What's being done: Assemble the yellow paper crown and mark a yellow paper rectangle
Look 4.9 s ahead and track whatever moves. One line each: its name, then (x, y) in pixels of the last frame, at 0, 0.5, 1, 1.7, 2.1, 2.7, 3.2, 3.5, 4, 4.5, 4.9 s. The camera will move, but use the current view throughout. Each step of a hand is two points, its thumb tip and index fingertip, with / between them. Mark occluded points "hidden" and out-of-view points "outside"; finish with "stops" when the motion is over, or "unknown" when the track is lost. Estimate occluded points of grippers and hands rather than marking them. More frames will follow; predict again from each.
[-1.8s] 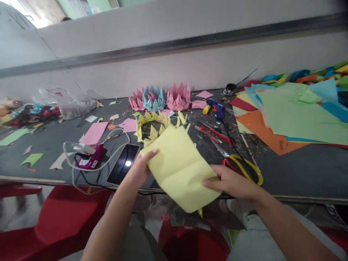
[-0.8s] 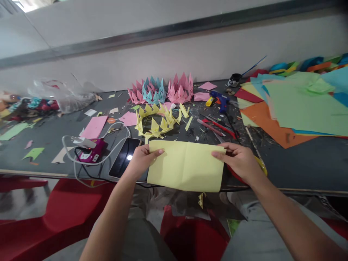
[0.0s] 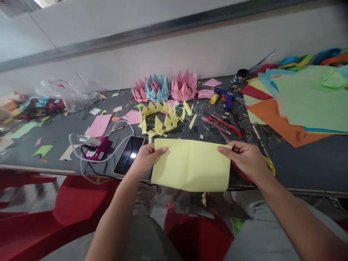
large yellow paper sheet: (190, 165) (189, 164) (188, 165) (189, 165) (189, 166) (192, 159) stops
left hand: (169, 148)/(168, 150) (168, 148)/(166, 150) (168, 148)/(167, 150) (168, 148)/(167, 149) (168, 149)/(168, 151) (166, 149)/(167, 149) (179, 150)/(184, 146) (191, 160)/(190, 150) (196, 176)/(193, 152) (193, 176)/(193, 153) (195, 179)/(193, 152)
right hand: (218, 148)/(222, 154) (217, 148)/(225, 157) (216, 149)/(224, 157) (216, 149)/(226, 158) (215, 149)/(228, 159) (204, 139)/(213, 144) (204, 139)/(212, 144) (204, 139)/(212, 144) (207, 145)/(206, 141) (197, 181)/(195, 178) (207, 191)/(198, 178)

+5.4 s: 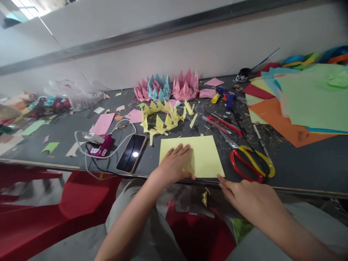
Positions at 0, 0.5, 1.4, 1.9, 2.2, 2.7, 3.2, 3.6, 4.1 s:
left hand: (193, 176)/(193, 149) (192, 175)/(190, 148) (167, 173)/(164, 148) (161, 174)/(156, 148) (160, 175)/(159, 150) (168, 164)/(164, 146) (169, 157)/(161, 142) (168, 157)/(162, 143) (168, 157)/(166, 144)
right hand: (224, 183)/(221, 182) (228, 181)/(231, 189) (225, 178)/(231, 187) (222, 176)/(230, 188) stops

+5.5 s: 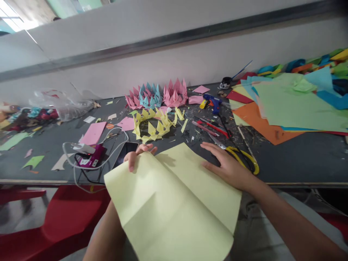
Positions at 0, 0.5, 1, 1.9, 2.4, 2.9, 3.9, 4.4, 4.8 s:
large yellow paper sheet: (174, 203) (147, 201) (185, 166) (196, 162) (198, 148) (190, 146) (194, 155) (182, 154) (181, 155)
left hand: (127, 176)/(136, 168) (116, 147)/(124, 155) unknown
right hand: (202, 162)/(199, 147) (192, 174)/(188, 156) (218, 153)/(216, 154) (236, 161)/(234, 156) (244, 150)/(244, 145) (231, 156)/(222, 157) (199, 164)/(194, 163) (232, 148)/(226, 147) (220, 161)/(217, 157)

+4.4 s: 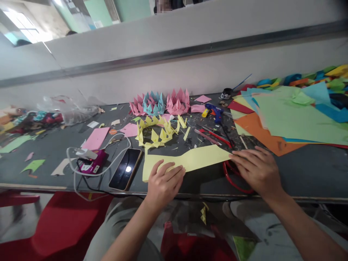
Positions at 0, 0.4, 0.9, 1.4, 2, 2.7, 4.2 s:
large yellow paper sheet: (186, 162) (185, 163) (187, 160) (185, 160) (184, 155) (187, 162) (203, 177)
left hand: (181, 173)/(187, 171) (180, 174)/(185, 172) (182, 173)/(187, 171) (175, 170)/(179, 170) (151, 165)/(153, 167) (179, 173)/(184, 171) (200, 189)/(200, 181)
right hand: (236, 158)/(231, 157) (225, 171)/(222, 166) (200, 170)/(196, 170) (200, 165)/(198, 167) (216, 163)/(213, 165) (195, 169)/(192, 170) (210, 169)/(203, 168)

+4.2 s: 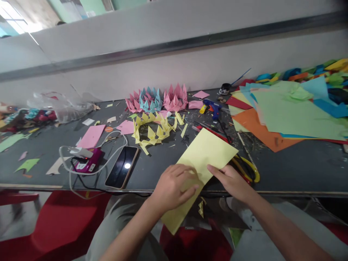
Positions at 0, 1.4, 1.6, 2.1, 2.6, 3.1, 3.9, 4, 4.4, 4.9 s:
large yellow paper sheet: (199, 175) (202, 191) (194, 187) (185, 199) (187, 201) (188, 200) (188, 200) (187, 200) (188, 197) (190, 196)
left hand: (196, 186)/(196, 179) (191, 178)/(184, 182) (168, 167)/(167, 173) (170, 154)/(174, 146) (172, 156)/(176, 145) (175, 154)/(176, 145) (178, 157)/(179, 151) (179, 159)/(178, 150) stops
right hand: (206, 166)/(200, 165) (198, 161)/(196, 150) (211, 151)/(209, 138) (198, 145)/(195, 141) (201, 146)/(196, 144) (202, 149)/(201, 143) (203, 158)/(202, 151) (204, 160)/(201, 154) (210, 162)/(205, 157) (207, 171)/(202, 162)

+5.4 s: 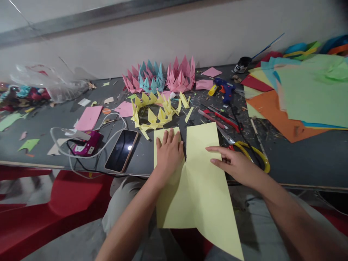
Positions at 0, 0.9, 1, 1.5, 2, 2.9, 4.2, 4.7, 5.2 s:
large yellow paper sheet: (190, 181) (190, 179) (190, 172) (189, 180) (185, 169) (178, 156) (176, 155) (168, 156) (172, 157)
small yellow paper rectangle: hidden hidden hidden hidden hidden hidden (216, 147) (223, 140) (221, 134)
left hand: (180, 142)/(179, 133) (182, 141)/(180, 133) (184, 140)/(182, 133) (202, 168)/(199, 159) (200, 169)/(201, 158) (186, 164)/(185, 155) (184, 166)/(187, 156) (188, 166)/(187, 155) (159, 146)/(149, 136)
right hand: (211, 159)/(204, 150) (212, 157)/(206, 149) (212, 154)/(208, 147) (210, 152)/(213, 136) (201, 127)/(198, 119) (205, 131)/(204, 121) (217, 128)/(222, 134) (228, 121)/(233, 126) (237, 122)/(239, 124)

